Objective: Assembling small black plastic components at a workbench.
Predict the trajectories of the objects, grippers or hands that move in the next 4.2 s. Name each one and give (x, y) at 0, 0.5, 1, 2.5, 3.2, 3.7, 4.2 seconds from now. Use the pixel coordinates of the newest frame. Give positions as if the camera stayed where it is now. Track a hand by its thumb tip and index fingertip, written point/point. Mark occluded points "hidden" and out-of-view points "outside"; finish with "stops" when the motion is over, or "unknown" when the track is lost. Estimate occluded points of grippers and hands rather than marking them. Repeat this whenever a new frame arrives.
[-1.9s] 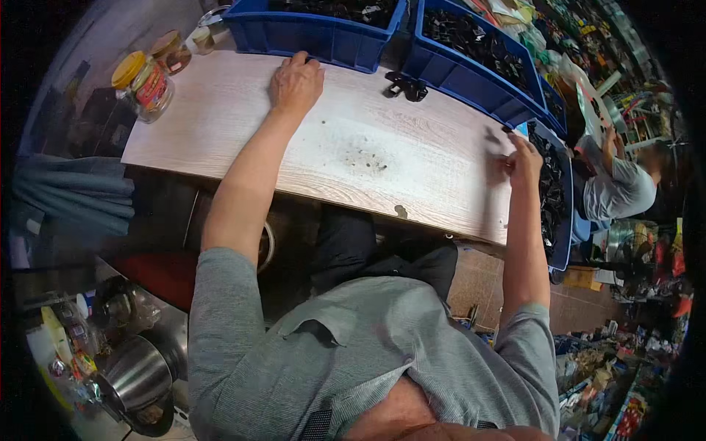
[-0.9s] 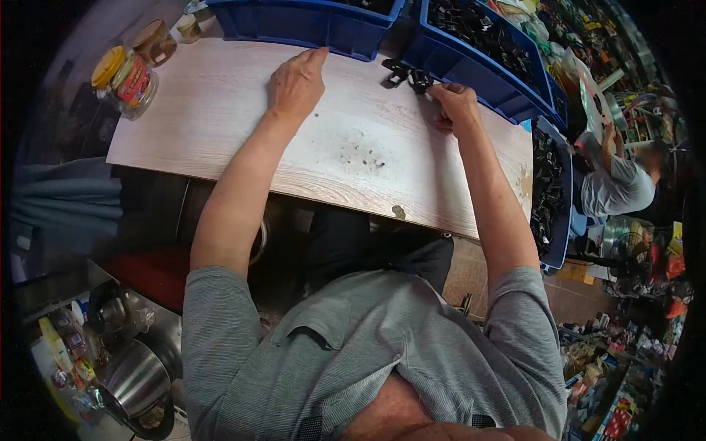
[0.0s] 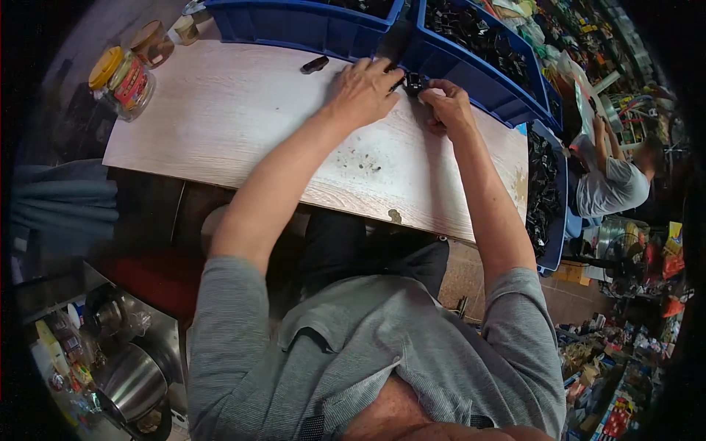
black plastic insert: (314, 65) (314, 65) (314, 65) (352, 76) (413, 132) stops
black plastic frame: (414, 84) (427, 98) (424, 106) (414, 128) (420, 132) (416, 136) (412, 136)
left hand: (395, 91)/(397, 70) (418, 97)/(420, 74) (421, 101)/(424, 88) (344, 79)/(347, 71) (399, 130)/(412, 122) (389, 138)/(412, 129) (387, 143)/(408, 131)
right hand: (422, 92)/(426, 88) (425, 106)/(430, 107) (421, 114)/(422, 111) (407, 134)/(410, 129) (400, 139)/(404, 130) (393, 141)/(398, 131) (389, 143)/(397, 129)

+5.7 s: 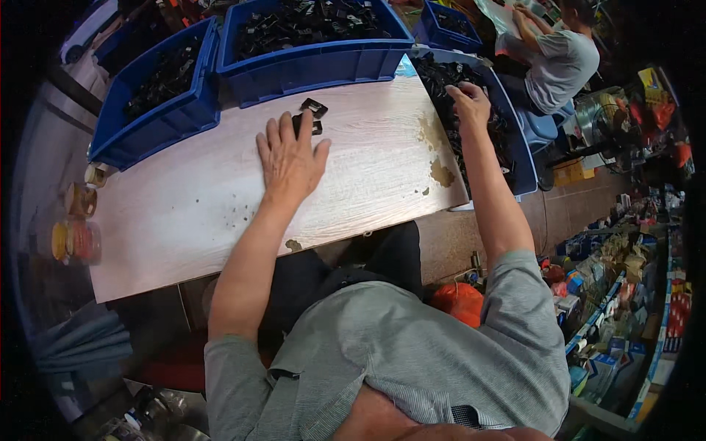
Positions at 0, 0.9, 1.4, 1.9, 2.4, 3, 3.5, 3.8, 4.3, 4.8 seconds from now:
left hand: (324, 143)/(304, 111) (316, 154)/(300, 123) (316, 155)/(298, 125) (328, 150)/(306, 120) (333, 143)/(309, 114) (192, 93)/(168, 75) (185, 95)/(169, 70) (161, 105)/(167, 71) (169, 90)/(165, 82) (166, 77)/(162, 71)
right hand: (447, 86)/(460, 81) (424, 94)/(431, 88) (452, 103)/(461, 95) (478, 109)/(487, 103) (491, 119)/(502, 114) (423, 83)/(426, 84) (410, 100)/(418, 100) stops

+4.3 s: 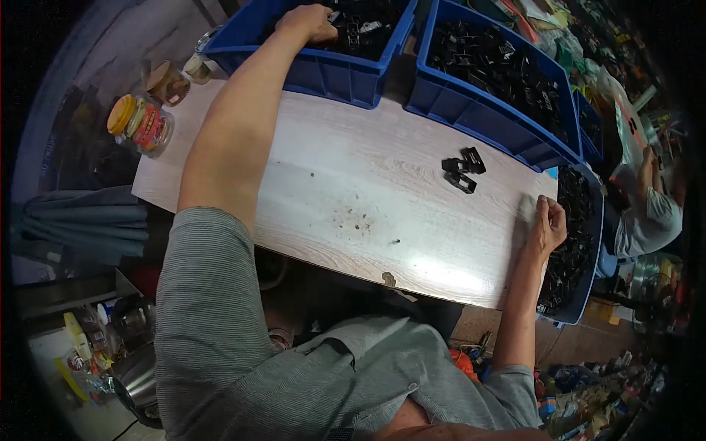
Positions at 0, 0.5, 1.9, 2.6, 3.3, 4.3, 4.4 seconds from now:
handful of black plastic parts: (332, 21) (326, 14) (312, 118) (312, 118) (312, 118) hidden hidden
handful of black plastic parts: hidden hidden hidden hidden (339, 19) (302, 99) (301, 99)
left hand: (327, 33)/(325, 21) (332, 18)/(328, 9) (334, 44)/(318, 15) (348, 46)/(348, 17) (342, 29)/(339, 9) (304, 105)/(294, 77) (305, 106)/(296, 76)

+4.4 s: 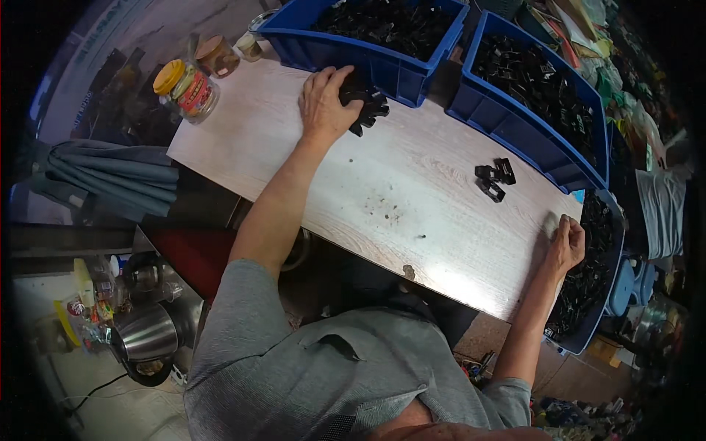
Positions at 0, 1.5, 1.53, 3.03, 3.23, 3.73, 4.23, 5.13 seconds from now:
handful of black plastic parts: hidden hidden hidden outside (309, 39) (349, 77) hidden hidden
left hand: (353, 97)/(347, 68) (414, 34)/(424, 15) (415, 35)/(423, 15) outside (324, 33)/(317, 19) (370, 87)/(363, 69) (373, 69)/(366, 59) (391, 48)/(400, 25)

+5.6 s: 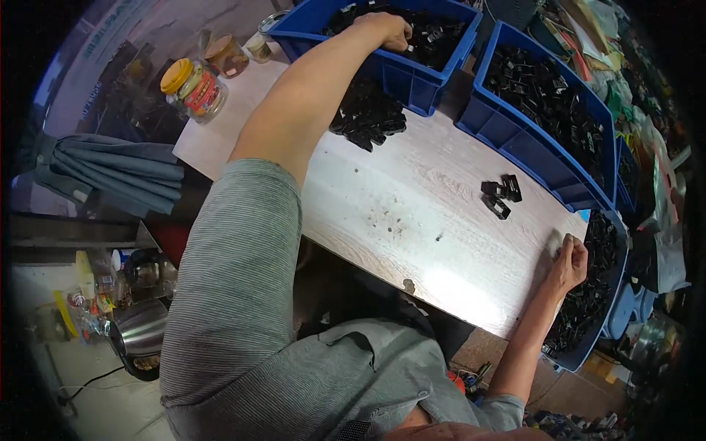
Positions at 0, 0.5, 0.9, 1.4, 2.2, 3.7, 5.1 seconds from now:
handful of black plastic parts: (405, 34) (403, 26) (361, 4) (350, 82) hidden hidden hidden
handful of black plastic parts: hidden hidden hidden hidden (438, 44) (433, 39) (341, 68)
left hand: (396, 46)/(408, 31) (402, 33)/(409, 22) (375, 7)/outside (362, 82)/(351, 66) (434, 60)/(439, 29) (426, 49)/(431, 37) (354, 63)/(342, 48)

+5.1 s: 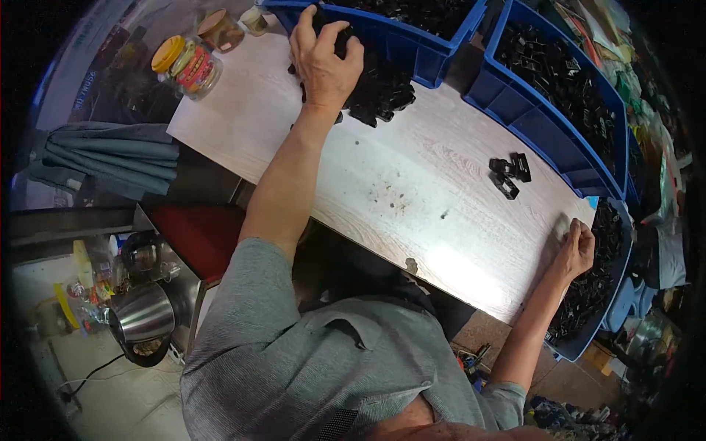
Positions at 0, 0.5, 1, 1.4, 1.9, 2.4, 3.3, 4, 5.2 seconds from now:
black plastic frame: (504, 185) (504, 185) (504, 185) (504, 185) (508, 180) (481, 182) (484, 189) (493, 199) hidden
black plastic insert: hidden (299, 134) (318, 139) (345, 149) (401, 171) (448, 179) (474, 193) (487, 200) hidden
black plastic insert: hidden (361, 117) (361, 117) (361, 117) (361, 117) (361, 117) (361, 117) (361, 117) (402, 124)
left hand: (352, 31)/(339, 16) (287, 77)/(283, 67) (316, 144)/(317, 128) (337, 152)/(335, 144) (390, 174)/(396, 160) (446, 183)/(447, 163) (465, 186)/(475, 175) (461, 200)/(479, 195) (389, 115)/(389, 115)
right hand: (576, 221)/(575, 223) (577, 218)/(577, 220) (572, 210)/(575, 212) (557, 204)/(564, 204) (500, 185)/(515, 183) (489, 203)/(501, 182) (472, 197)/(484, 178) (473, 200)/(484, 184) (533, 175)/(546, 168)

